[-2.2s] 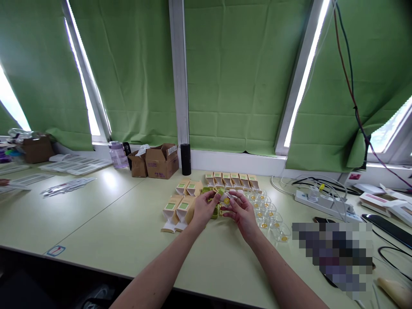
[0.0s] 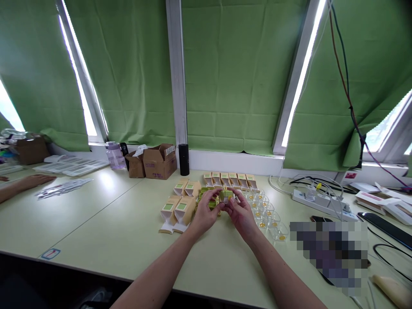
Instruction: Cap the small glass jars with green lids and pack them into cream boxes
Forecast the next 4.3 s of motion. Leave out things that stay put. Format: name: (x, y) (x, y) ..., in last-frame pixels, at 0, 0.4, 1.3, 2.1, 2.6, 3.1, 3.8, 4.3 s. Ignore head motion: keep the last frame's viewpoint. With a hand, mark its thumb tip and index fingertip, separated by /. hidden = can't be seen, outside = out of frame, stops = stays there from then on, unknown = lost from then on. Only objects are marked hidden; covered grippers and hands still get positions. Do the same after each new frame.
small glass jar with green lid: (226, 197) (225, 197) (227, 216) (227, 224) stops
cream box with green label: (208, 179) (208, 179) (208, 179) (208, 179) (208, 177) (205, 170) (234, 175) (232, 192)
left hand: (223, 203)/(222, 190) (224, 202)/(219, 193) (232, 224)/(228, 211) (208, 193)/(209, 188) (208, 191)/(208, 188) (203, 179)/(204, 174) (221, 201)/(225, 187) (224, 200)/(224, 186)
right hand: (231, 198)/(230, 190) (226, 203)/(235, 188) (245, 198)/(249, 189) (242, 197)/(245, 190) (242, 197)/(244, 190) (241, 196)/(243, 190) (230, 184)/(236, 177) (235, 201)/(237, 187)

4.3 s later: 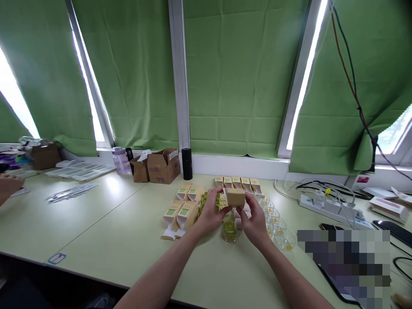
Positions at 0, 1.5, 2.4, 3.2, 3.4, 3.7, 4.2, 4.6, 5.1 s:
cream box with green label: (235, 198) (225, 194) (230, 204) (231, 206) (231, 206) (232, 204) (232, 201) (228, 199) (228, 199)
left hand: (227, 206)/(226, 191) (219, 196)/(218, 186) (227, 208)/(228, 195) (227, 206)/(227, 197) (227, 207)/(228, 197) (228, 209)/(229, 194) (232, 215)/(229, 192) (224, 205)/(225, 194) (223, 203)/(222, 196)
right hand: (238, 207)/(240, 192) (237, 212)/(235, 194) (236, 210)/(236, 193) (234, 207)/(236, 197) (234, 207)/(236, 197) (236, 206)/(238, 196) (236, 206)/(239, 194) (237, 208)/(235, 196) (233, 212)/(233, 198)

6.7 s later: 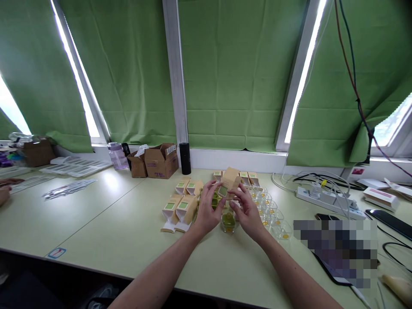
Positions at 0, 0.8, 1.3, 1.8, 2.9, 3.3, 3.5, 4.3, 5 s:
small glass jar with green lid: (229, 222) (229, 222) (231, 226) (251, 217) (242, 199) (237, 201) (237, 203) (228, 214) (228, 218)
cream box with green label: (227, 185) (216, 186) (221, 198) (230, 220) stops
left hand: (223, 198)/(222, 185) (218, 192)/(210, 184) (218, 207)/(215, 192) (222, 228)/(223, 205) (219, 209)/(223, 199) (216, 213)/(222, 196) stops
right hand: (232, 202)/(228, 194) (232, 211)/(230, 205) (235, 231)/(230, 219) (251, 220)/(248, 212) (243, 202)/(242, 191) (239, 205)/(236, 194) (239, 207)/(236, 195) (233, 220)/(230, 212) (230, 213)/(229, 218)

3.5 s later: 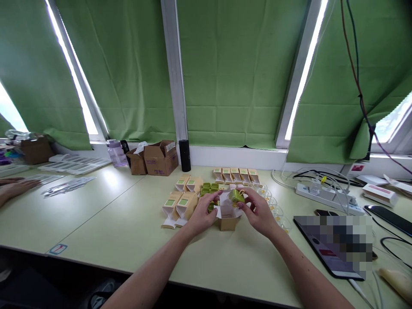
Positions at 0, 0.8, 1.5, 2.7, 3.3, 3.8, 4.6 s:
small glass jar with green lid: (236, 199) (227, 210) (227, 214) (227, 215) (227, 215) hidden hidden
left hand: (214, 211)/(222, 192) (214, 211)/(222, 192) (215, 210)/(222, 192) (217, 206)/(223, 192) (223, 209)/(222, 194) (222, 210)/(221, 195) (218, 211)/(223, 208)
right hand: (239, 203)/(235, 192) (233, 216)/(230, 208) (230, 209)/(228, 214) (239, 202)/(237, 198) (235, 203)/(236, 198) (233, 208)/(233, 198) (238, 211)/(233, 204)

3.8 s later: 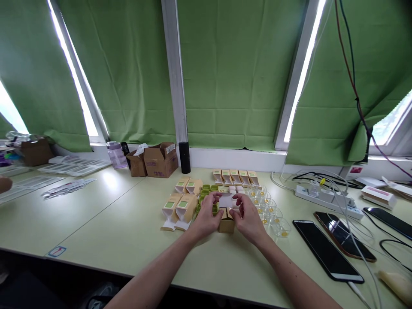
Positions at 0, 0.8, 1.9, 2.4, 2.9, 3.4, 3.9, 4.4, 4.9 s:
left hand: (221, 212)/(221, 197) (218, 213)/(223, 210) (220, 215)/(222, 216) (219, 218)/(222, 220) (220, 220)/(222, 224) (218, 212)/(224, 208) (215, 210)/(223, 209) (213, 212)/(220, 212) (213, 216)/(218, 219)
right hand: (232, 210)/(233, 200) (238, 213)/(232, 206) (235, 217)/(233, 219) (236, 220)/(235, 224) (236, 222)/(235, 227) (239, 222)/(231, 212) (237, 219)/(233, 210) (240, 221)/(232, 208) (242, 213)/(234, 205)

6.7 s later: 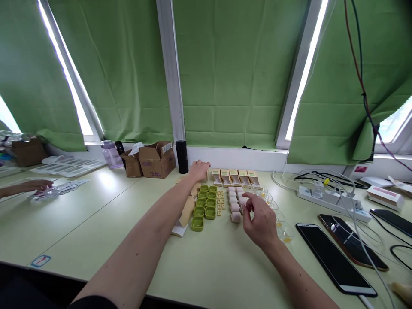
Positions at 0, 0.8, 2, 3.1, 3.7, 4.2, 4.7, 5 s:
green square lid: (197, 224) (197, 224) (197, 224) (229, 205) stops
left hand: (204, 175)/(210, 168) (206, 185)/(208, 179) (193, 215)/(195, 218) (224, 212)/(225, 218) (222, 211)/(229, 202) (223, 209)/(225, 198) (225, 202)/(223, 202) (221, 200)/(225, 200)
right hand: (247, 206)/(243, 198) (243, 208)/(239, 199) (237, 212)/(233, 211) (235, 214)/(232, 200) stops

